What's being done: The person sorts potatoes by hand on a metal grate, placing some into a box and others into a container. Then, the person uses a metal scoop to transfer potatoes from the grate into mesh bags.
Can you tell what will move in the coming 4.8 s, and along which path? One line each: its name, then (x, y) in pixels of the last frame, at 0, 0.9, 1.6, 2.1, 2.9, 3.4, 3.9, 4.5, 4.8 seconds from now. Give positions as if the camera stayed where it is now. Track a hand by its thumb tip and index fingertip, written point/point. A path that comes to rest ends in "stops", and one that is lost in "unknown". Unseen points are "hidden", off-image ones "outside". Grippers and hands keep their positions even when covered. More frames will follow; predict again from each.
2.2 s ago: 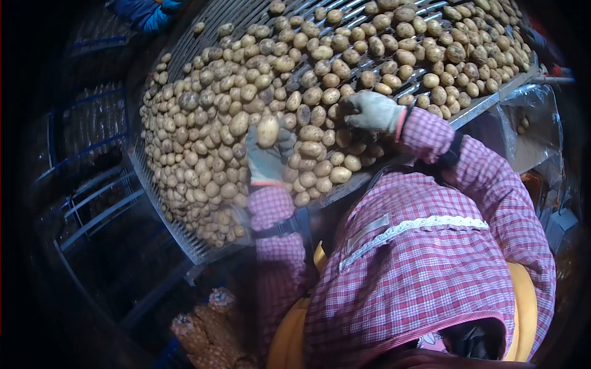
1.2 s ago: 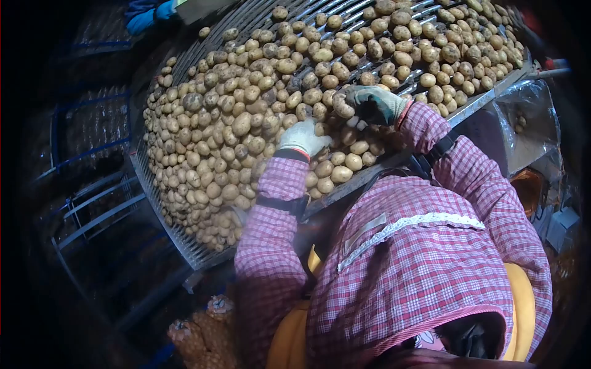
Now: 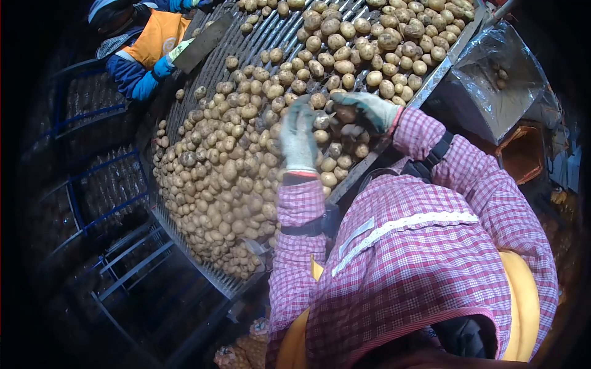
spotted oval potato: hidden (301, 105) (314, 124) (315, 144) (320, 148) (321, 139) (338, 145) (427, 114) (502, 80)
tan oval potato: hidden hidden hidden hidden hidden hidden (356, 116) (406, 94) (490, 59)
left hand: (311, 112)/(308, 102) (284, 158)/(295, 155) (304, 140)/(305, 133) (332, 151)/(308, 131) (311, 139)/(317, 143) (331, 141)/(322, 126) (319, 108)/(339, 115) (391, 81)/(390, 66) (317, 95)/(328, 99)
right hand: (340, 104)/(332, 101) (320, 132)/(316, 115) (316, 124)/(313, 120) (316, 142)/(301, 135) (320, 139)/(308, 129) (329, 134)/(321, 122) (359, 117)/(347, 103) (411, 87)/(397, 86) (493, 53)/(490, 45)

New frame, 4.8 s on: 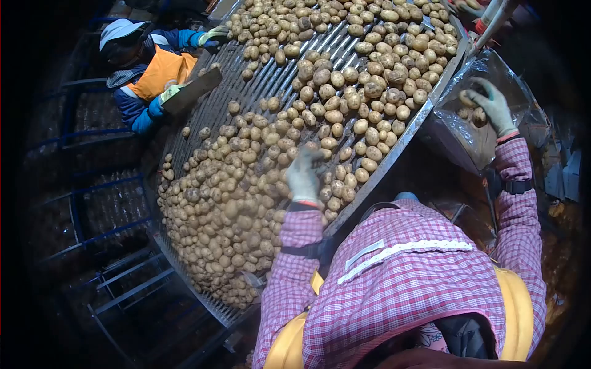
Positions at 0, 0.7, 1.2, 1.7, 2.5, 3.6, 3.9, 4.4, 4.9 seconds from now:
round blemished potato: hidden hidden (319, 74) (347, 116) (387, 158) (387, 135) (387, 129) (381, 132) (434, 97)
left hand: (307, 149)/(317, 151) (289, 183)/(294, 180) (297, 164)/(306, 160) (340, 128)/(342, 117) (372, 137)/(385, 147) (373, 145)/(374, 140) (387, 148)/(367, 118) (389, 134)/(380, 121) (343, 127)/(348, 138)
right hand: (470, 90)/(468, 82) (332, 71)/(344, 68) (316, 88)/(320, 78) (348, 125)/(343, 102) (395, 163)/(392, 156) (392, 103)/(381, 111) (394, 113)/(382, 115) (387, 135)/(377, 127) (442, 94)/(436, 86)

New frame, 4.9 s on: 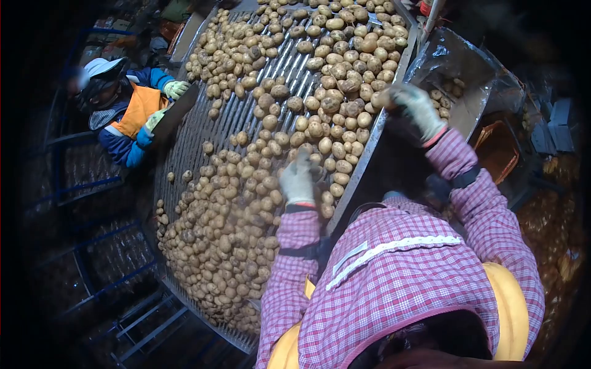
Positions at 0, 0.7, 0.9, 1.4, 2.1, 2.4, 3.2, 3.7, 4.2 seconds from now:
tan oval potato: hidden (360, 42) (355, 42) (340, 80) hidden hidden hidden hidden hidden
tan potato: hidden hidden hidden hidden hidden hidden hidden (285, 169) (295, 192)
large tan potato: hidden hidden hidden hidden hidden hidden (221, 233) (224, 207) (224, 207)
left hand: (303, 151)/(312, 159) (302, 224)/(284, 216) (302, 225)/(284, 218) (302, 222)/(284, 216) (301, 197)/(282, 187) (268, 238)/(251, 230) (236, 237)/(225, 242) (268, 202)/(245, 190) (260, 236)/(258, 226)
right hand: (393, 93)/(387, 86) (357, 42)/(362, 34) (357, 49)/(356, 42) (334, 70)/(320, 77) (360, 106)/(362, 102) (278, 146)/(279, 138) (267, 147)/(271, 138) (294, 176)/(270, 157) (301, 207)/(286, 174)

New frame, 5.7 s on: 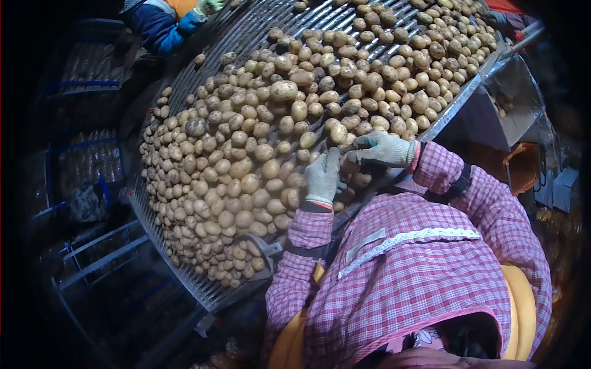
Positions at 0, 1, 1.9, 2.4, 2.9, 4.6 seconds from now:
large tan potato: (284, 90) (337, 111) (507, 160) (510, 185) (520, 166) hidden
left hand: (334, 151)/(338, 157) (313, 94)/(337, 104) (354, 123)/(342, 106) (349, 124)/(338, 109) (344, 124)/(333, 107) (426, 51)/(396, 31)
right hand: (353, 158)/(353, 158) (379, 117)/(372, 99) (517, 156)/(509, 156) (521, 183)/(514, 180) (536, 171)/(534, 171) (445, 33)/(439, 35)

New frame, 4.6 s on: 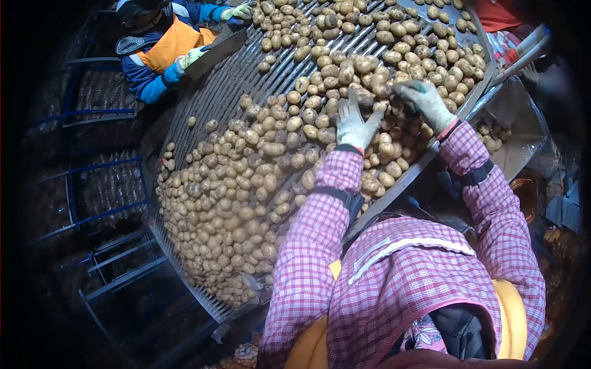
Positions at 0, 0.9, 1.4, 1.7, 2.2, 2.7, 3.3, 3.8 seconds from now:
dirt-marked oblong potato: (363, 97) (317, 151) (305, 220) (299, 238) (290, 245) (336, 216) (522, 199) hidden
left hand: (380, 114)/(347, 93) (318, 197)/(307, 183) (289, 219)/(302, 206) (287, 241)/(292, 226) (273, 236)/(283, 229) (315, 222)/(316, 213) (286, 209)/(282, 197) (255, 251)/(243, 247)
right hand: (400, 90)/(395, 90) (331, 155)/(312, 142) (301, 206)/(300, 208) (296, 222)/(301, 231) (288, 240)/(283, 243) (329, 226)/(332, 206) (529, 191)/(539, 191) (327, 194)/(327, 193)

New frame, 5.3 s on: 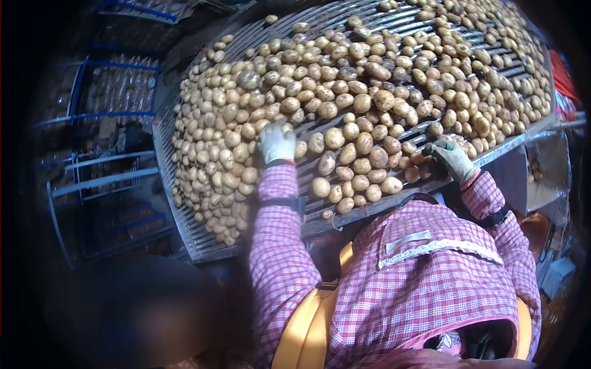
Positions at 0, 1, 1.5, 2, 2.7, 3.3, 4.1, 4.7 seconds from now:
large oblong potato: hidden (332, 158) (424, 162) (474, 156) (537, 248) hidden hidden hidden
pale round potato: hidden hidden (338, 129) (450, 143) (536, 239) hidden hidden hidden
left hand: (289, 132)/(283, 119) (327, 137)/(324, 132) (349, 135)/(340, 119) (447, 128)/(432, 143) (437, 134)/(432, 123) (322, 193)/(316, 187) (348, 175)/(340, 164) (311, 144)/(304, 135)
right hand: (431, 147)/(427, 153) (391, 158)/(379, 150) (425, 135)/(409, 149) (486, 132)/(461, 124) (551, 241)/(551, 237) (429, 127)/(424, 132) (396, 167)/(388, 167) (415, 185)/(408, 174)

